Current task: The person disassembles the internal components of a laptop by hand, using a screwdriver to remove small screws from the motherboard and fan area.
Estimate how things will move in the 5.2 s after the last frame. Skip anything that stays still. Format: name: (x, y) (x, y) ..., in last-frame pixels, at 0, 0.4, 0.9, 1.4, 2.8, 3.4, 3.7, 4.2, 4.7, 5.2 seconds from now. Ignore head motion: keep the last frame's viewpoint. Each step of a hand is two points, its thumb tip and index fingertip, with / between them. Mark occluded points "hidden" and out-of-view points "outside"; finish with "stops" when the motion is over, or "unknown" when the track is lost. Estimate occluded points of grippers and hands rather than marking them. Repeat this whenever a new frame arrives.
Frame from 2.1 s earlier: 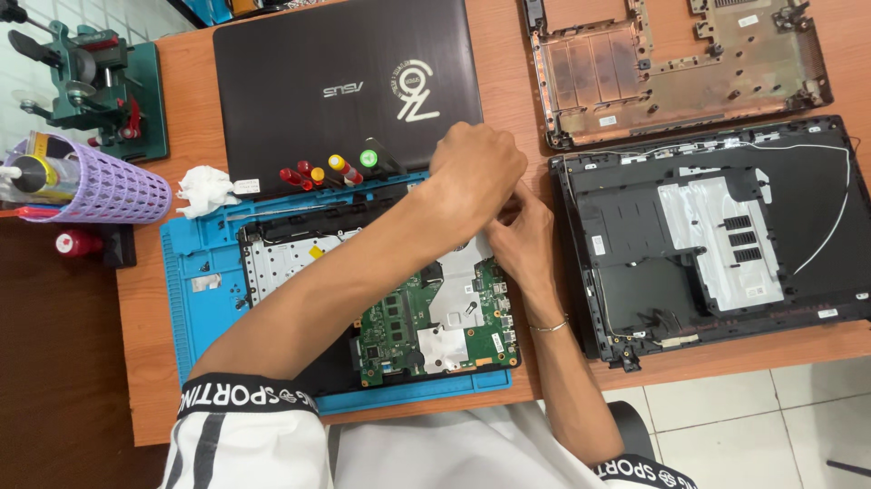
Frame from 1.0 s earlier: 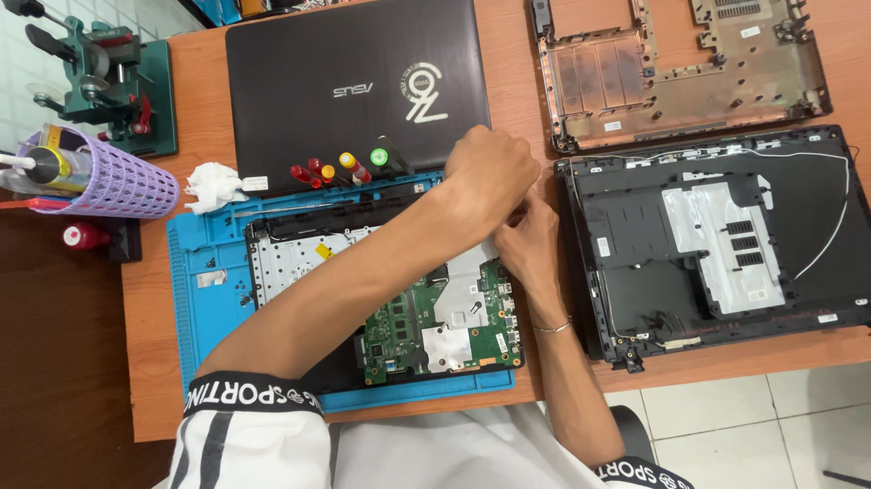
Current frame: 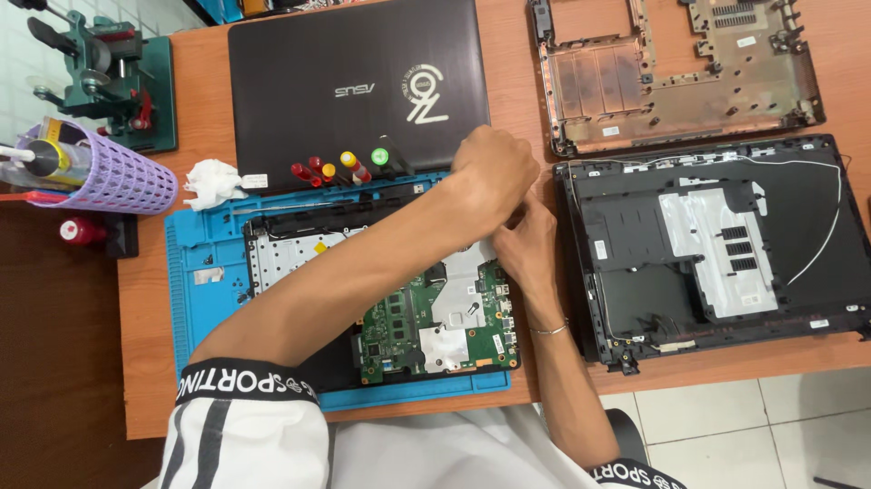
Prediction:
left hand: (498, 190)/(501, 184) (501, 192)/(508, 183) (493, 199)/(504, 182) (490, 198)/(497, 179) (484, 204)/(494, 186) stops

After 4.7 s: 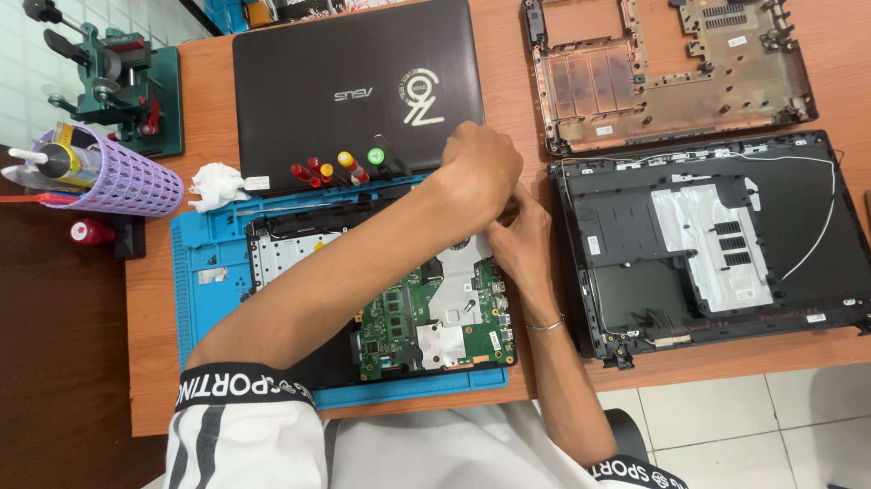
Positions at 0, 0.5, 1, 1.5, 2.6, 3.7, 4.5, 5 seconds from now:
left hand: (478, 203)/(485, 184) (478, 207)/(484, 188) (479, 203)/(481, 186) (435, 207)/(434, 209) (438, 213)/(426, 214) (432, 209)/(424, 207) (428, 217)/(424, 207) (435, 214)/(431, 206)

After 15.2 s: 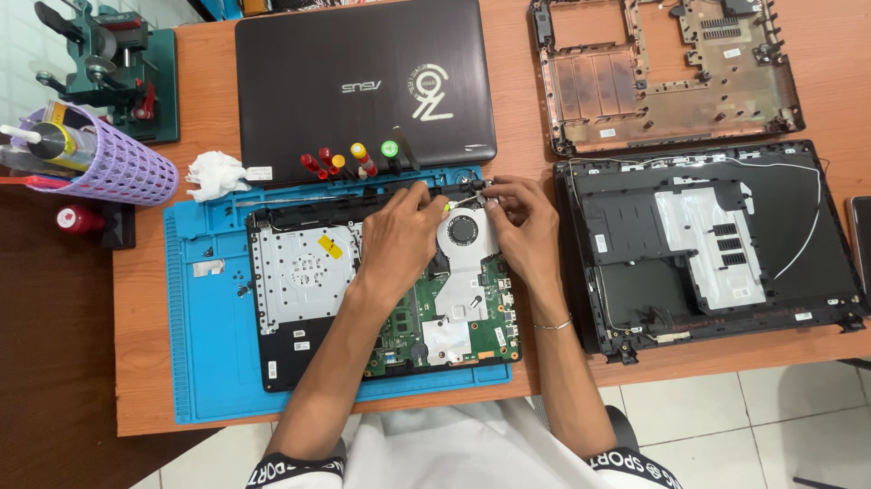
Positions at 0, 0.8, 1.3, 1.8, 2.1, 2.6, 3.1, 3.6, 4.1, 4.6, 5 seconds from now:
small yellow-green screwdriver: (449, 205) (448, 209) (449, 207) (451, 209) (450, 212) (449, 213) (450, 209) (448, 208) (443, 205) (332, 249) (269, 286)
left hand: (444, 216)/(441, 208) (446, 219)/(445, 205) (445, 216)/(442, 210) (448, 219)/(445, 208) (450, 222)/(448, 205) (448, 222)/(447, 206) (446, 219)/(446, 205) (445, 217)/(448, 205) (441, 214)/(443, 200) (328, 260)/(333, 241) (266, 296)/(268, 277)

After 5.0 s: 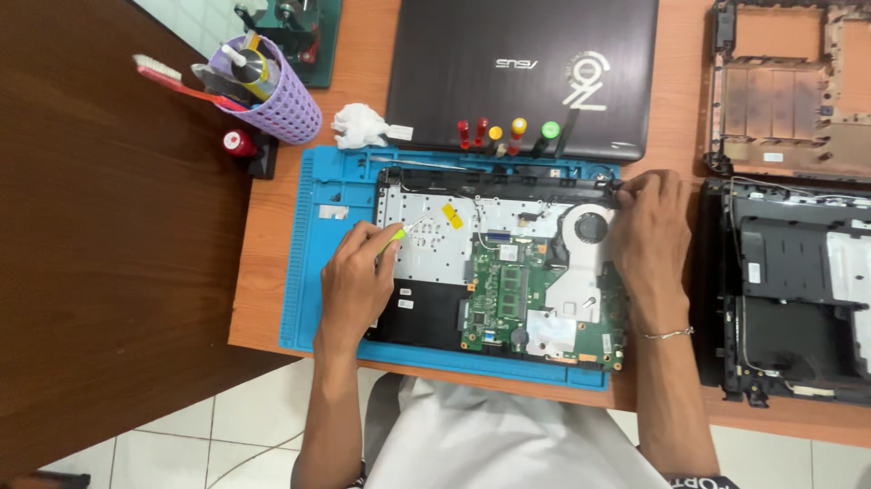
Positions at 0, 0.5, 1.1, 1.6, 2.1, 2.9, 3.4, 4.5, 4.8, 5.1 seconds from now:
small yellow-green screwdriver: (399, 235) (350, 199) (356, 180) hidden hidden hidden hidden hidden hidden hidden
left hand: (394, 244)/(400, 227) (347, 205)/(346, 196) (341, 184)/(343, 183) (365, 174)/(364, 174) (369, 169)/(370, 173) (370, 166)/(374, 153) (373, 159)/(374, 155) (368, 162)/(367, 157) (363, 168)/(363, 168) (364, 165)/(364, 165)
right hand: (621, 195)/(631, 192) (455, 204)/(457, 188) (416, 196)/(414, 178) stops

